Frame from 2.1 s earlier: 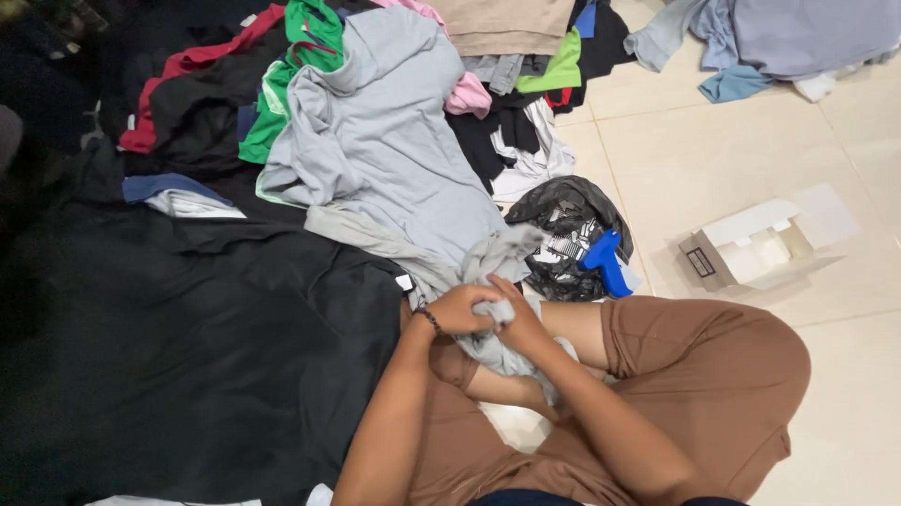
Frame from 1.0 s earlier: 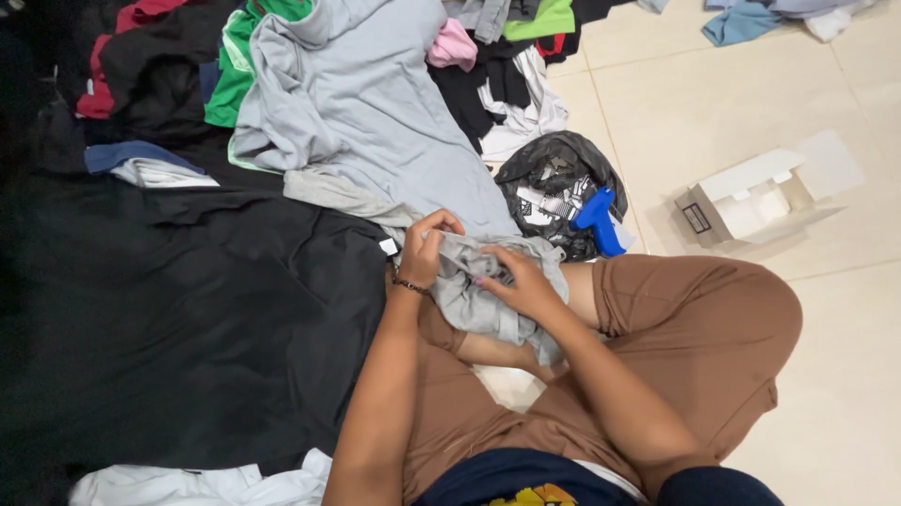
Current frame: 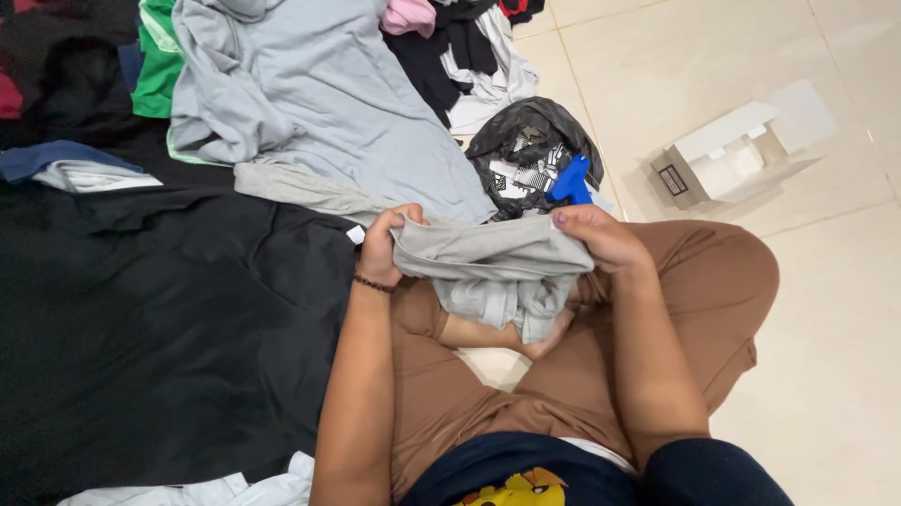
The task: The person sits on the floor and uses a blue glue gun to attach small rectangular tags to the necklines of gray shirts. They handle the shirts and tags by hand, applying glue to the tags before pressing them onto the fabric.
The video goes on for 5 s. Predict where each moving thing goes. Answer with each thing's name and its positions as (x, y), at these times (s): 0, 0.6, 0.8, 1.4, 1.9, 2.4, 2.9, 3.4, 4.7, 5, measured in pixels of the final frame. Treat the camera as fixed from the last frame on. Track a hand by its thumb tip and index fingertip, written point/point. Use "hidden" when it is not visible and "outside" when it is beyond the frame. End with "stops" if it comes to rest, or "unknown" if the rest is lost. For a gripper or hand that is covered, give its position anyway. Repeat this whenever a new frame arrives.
light gray long-sleeved shirt: (486, 260) (476, 253) (489, 268) (489, 282) (491, 282) (493, 280) (491, 278) (491, 280) (501, 274) (502, 274)
left hand: (406, 221)/(408, 231) (406, 208)/(385, 172) (460, 230)/(466, 204) (490, 239)/(496, 218) (501, 251)/(500, 230) (495, 248)/(498, 244) (493, 240)/(492, 234) (489, 233)/(487, 229) (493, 248)/(491, 250) (487, 247)/(488, 250)
right hand: (553, 217)/(541, 224) (545, 238)/(523, 223) (527, 249)/(512, 233) (501, 252)/(494, 235) (505, 241)/(500, 237) (501, 234)/(503, 236) (501, 229)/(500, 230) (495, 235)/(492, 222) (613, 209)/(606, 206) (571, 202)/(559, 199)

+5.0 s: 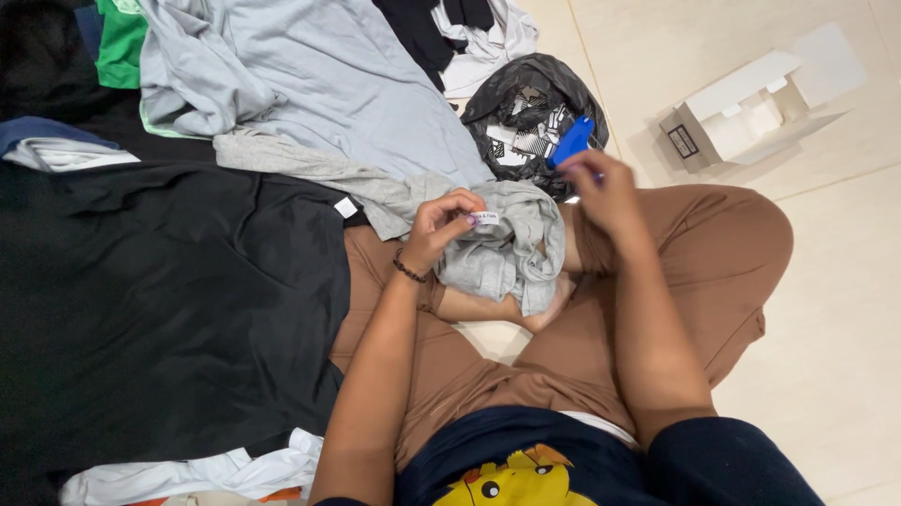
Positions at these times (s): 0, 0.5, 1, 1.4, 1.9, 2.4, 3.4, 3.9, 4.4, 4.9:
light gray long-sleeved shirt: (496, 246) (490, 249) (492, 247) (499, 247) (499, 244) (492, 246) (493, 227) (484, 230) (475, 249) (500, 231)
black-and-white striped tag: hidden hidden hidden hidden hidden hidden (523, 147) (531, 166) (492, 227) (480, 224)
left hand: (479, 218)/(480, 221) (474, 205)/(480, 204) (468, 203)/(473, 200) (472, 223)/(480, 199) (459, 224)/(466, 221) (484, 229)/(477, 225) (474, 199)/(482, 202) (464, 195)/(465, 187) (480, 207)/(478, 202) (475, 201)/(470, 194)
right hand: (569, 167)/(557, 164) (498, 208)/(498, 205) (514, 200)/(517, 197) (531, 202)/(525, 183) (558, 211)/(532, 198) (508, 226)/(508, 226) (527, 159)/(527, 138) (539, 152)/(542, 134) (491, 209)/(500, 182) (576, 168)/(585, 156)

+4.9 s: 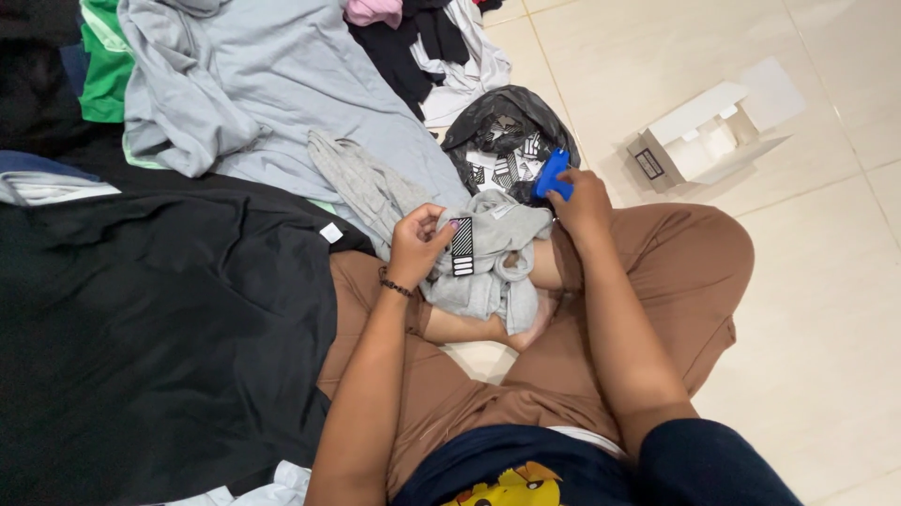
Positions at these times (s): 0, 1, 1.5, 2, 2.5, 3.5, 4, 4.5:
light gray long-sleeved shirt: (481, 253) (462, 266) (462, 266) (454, 266) stops
blue tagging gun: (555, 176) (521, 212) (505, 224) (506, 225) (508, 226) (509, 225) (504, 226) (497, 231)
black-and-white striped tag: (462, 246) (452, 227) (453, 225) (462, 232) hidden hidden hidden hidden
left hand: (456, 224)/(452, 218) (437, 209)/(429, 194) (442, 211)/(432, 195) (430, 205)/(434, 198) (442, 216)/(444, 201) (442, 215)/(444, 196) (445, 214)/(445, 201) (446, 215)/(444, 211)
right hand: (550, 191)/(559, 180) (486, 207)/(502, 200) (462, 227)/(476, 235) (465, 228)/(471, 240) (468, 228)/(472, 235) (467, 223)/(472, 226) (468, 223)/(472, 229) (462, 230)/(461, 235)

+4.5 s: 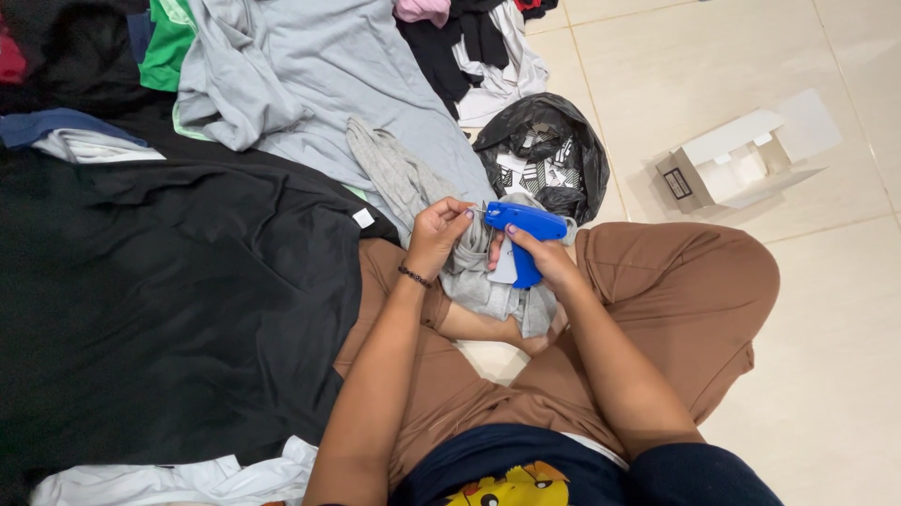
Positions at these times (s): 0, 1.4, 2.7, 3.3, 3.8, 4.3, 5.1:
blue tagging gun: (528, 229) (525, 235) (537, 231) (541, 225) (544, 222) (623, 174) (580, 180)
black-and-white striped tag: hidden (486, 238) hidden (483, 229) (481, 231) (468, 224) (469, 212)
left hand: (473, 212)/(471, 208) (475, 225)/(469, 195) (473, 218)/(469, 187) (453, 209)/(455, 182) (454, 211)/(457, 182) (438, 201)/(438, 171) (454, 206)/(440, 181)
right hand: (489, 227)/(486, 233) (468, 231)/(495, 227) (502, 225)/(500, 243) (494, 224)/(502, 238) (503, 226)/(511, 235) (594, 182)/(602, 165) (525, 221)/(528, 204)

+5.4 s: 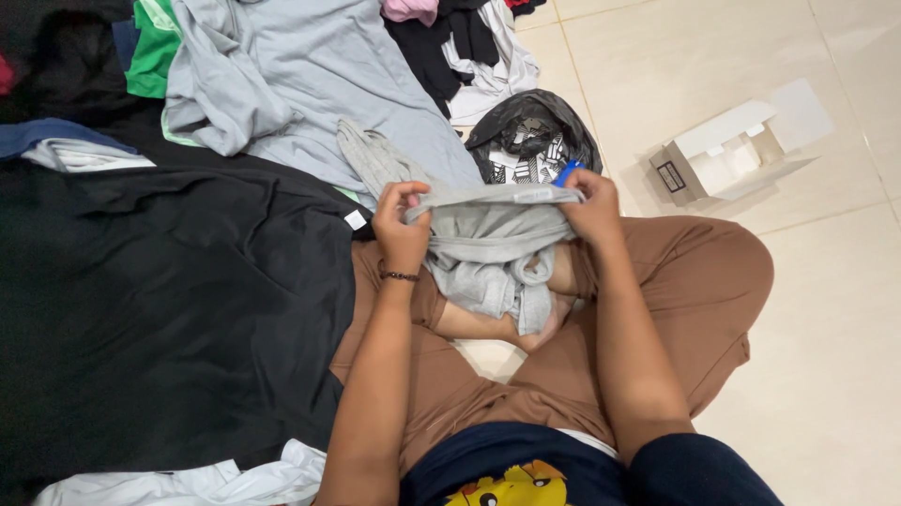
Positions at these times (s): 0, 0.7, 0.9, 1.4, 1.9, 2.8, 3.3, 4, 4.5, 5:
light gray long-sleeved shirt: (486, 246) (490, 248) (487, 240) (502, 232) (538, 230) (530, 249) (496, 248) (521, 254) (487, 251) (410, 253)
black-and-white striped tag: (445, 214) (401, 221) (405, 216) (422, 218) (462, 214) (476, 239) hidden hidden hidden hidden
left hand: (425, 210)/(426, 189) (378, 202)/(389, 198) (382, 206)/(388, 210) (386, 210)/(393, 197) (442, 226)/(438, 202) (471, 292)/(470, 250) (459, 247)/(466, 216) (481, 266)/(489, 239) (407, 226)/(401, 206) (286, 318)/(271, 289)
right hand: (556, 195)/(563, 193) (599, 256)/(573, 209) (581, 214)/(564, 173) (613, 170)/(607, 164) (703, 171)/(634, 127) (574, 219)/(562, 180) (530, 272)/(515, 177) (542, 249)/(522, 187) (547, 215)/(545, 163) (480, 188)/(469, 167)

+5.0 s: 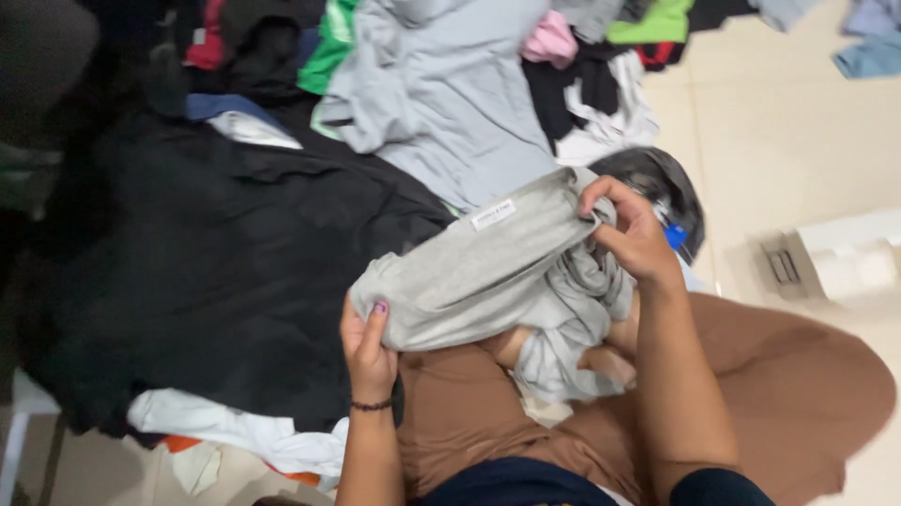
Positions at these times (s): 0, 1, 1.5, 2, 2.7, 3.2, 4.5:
light gray long-sleeved shirt: (507, 274) (288, 261) (232, 240) (241, 230) (235, 238) (216, 251) (231, 234)
black-and-white striped tag: hidden hidden (167, 238) (176, 238) (191, 255) hidden hidden
left hand: (382, 301)/(376, 272) (135, 353)/(145, 331) (148, 298)/(103, 301) (135, 303)/(134, 304) (147, 293)/(145, 288) (144, 302)/(99, 292) (152, 279)/(146, 288)
right hand: (590, 232)/(586, 209) (244, 172)/(233, 163) (177, 183)/(145, 171) (279, 314)/(287, 306) (280, 364)/(269, 320) (266, 334)/(286, 329) (206, 199)/(186, 164)

